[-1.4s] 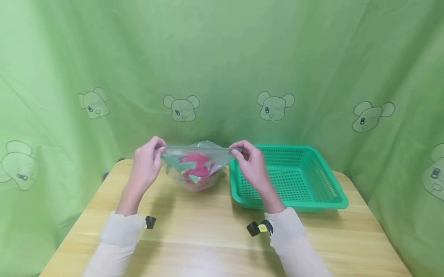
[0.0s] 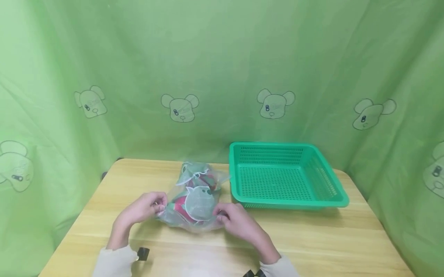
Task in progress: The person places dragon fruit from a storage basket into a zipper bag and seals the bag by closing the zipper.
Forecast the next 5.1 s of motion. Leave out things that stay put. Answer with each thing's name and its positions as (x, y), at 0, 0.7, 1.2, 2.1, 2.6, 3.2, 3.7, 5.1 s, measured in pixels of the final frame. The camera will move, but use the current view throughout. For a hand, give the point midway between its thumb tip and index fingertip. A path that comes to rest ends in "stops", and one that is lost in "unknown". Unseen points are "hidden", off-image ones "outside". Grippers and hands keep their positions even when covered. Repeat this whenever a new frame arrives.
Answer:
clear zipper bag containing dragon fruit: (194, 196) (196, 192) (198, 180) (199, 182) stops
left hand: (176, 207) (179, 203) (183, 192) (175, 207) (171, 207) (170, 207) (168, 209) (166, 210)
right hand: (226, 216) (223, 207) (224, 197) (232, 209) (234, 214) (223, 216) (185, 232) (169, 212)

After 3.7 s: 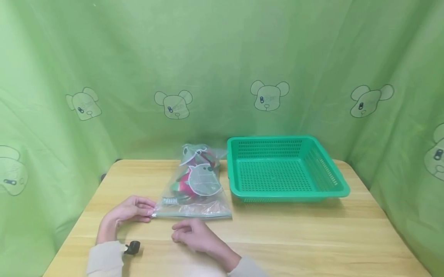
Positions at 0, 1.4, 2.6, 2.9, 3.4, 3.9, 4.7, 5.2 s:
right hand: (185, 230) (168, 212) (168, 212) (170, 212) (175, 213) (179, 214) (186, 215) (190, 215)

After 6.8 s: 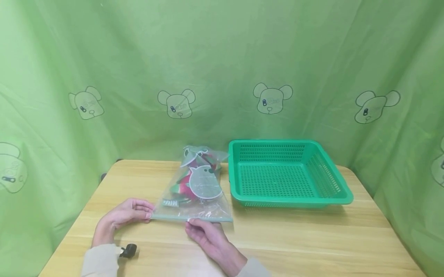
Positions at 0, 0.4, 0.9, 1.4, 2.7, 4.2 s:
right hand: (202, 218) (207, 219) (212, 220) (217, 222) (231, 223) (239, 224)

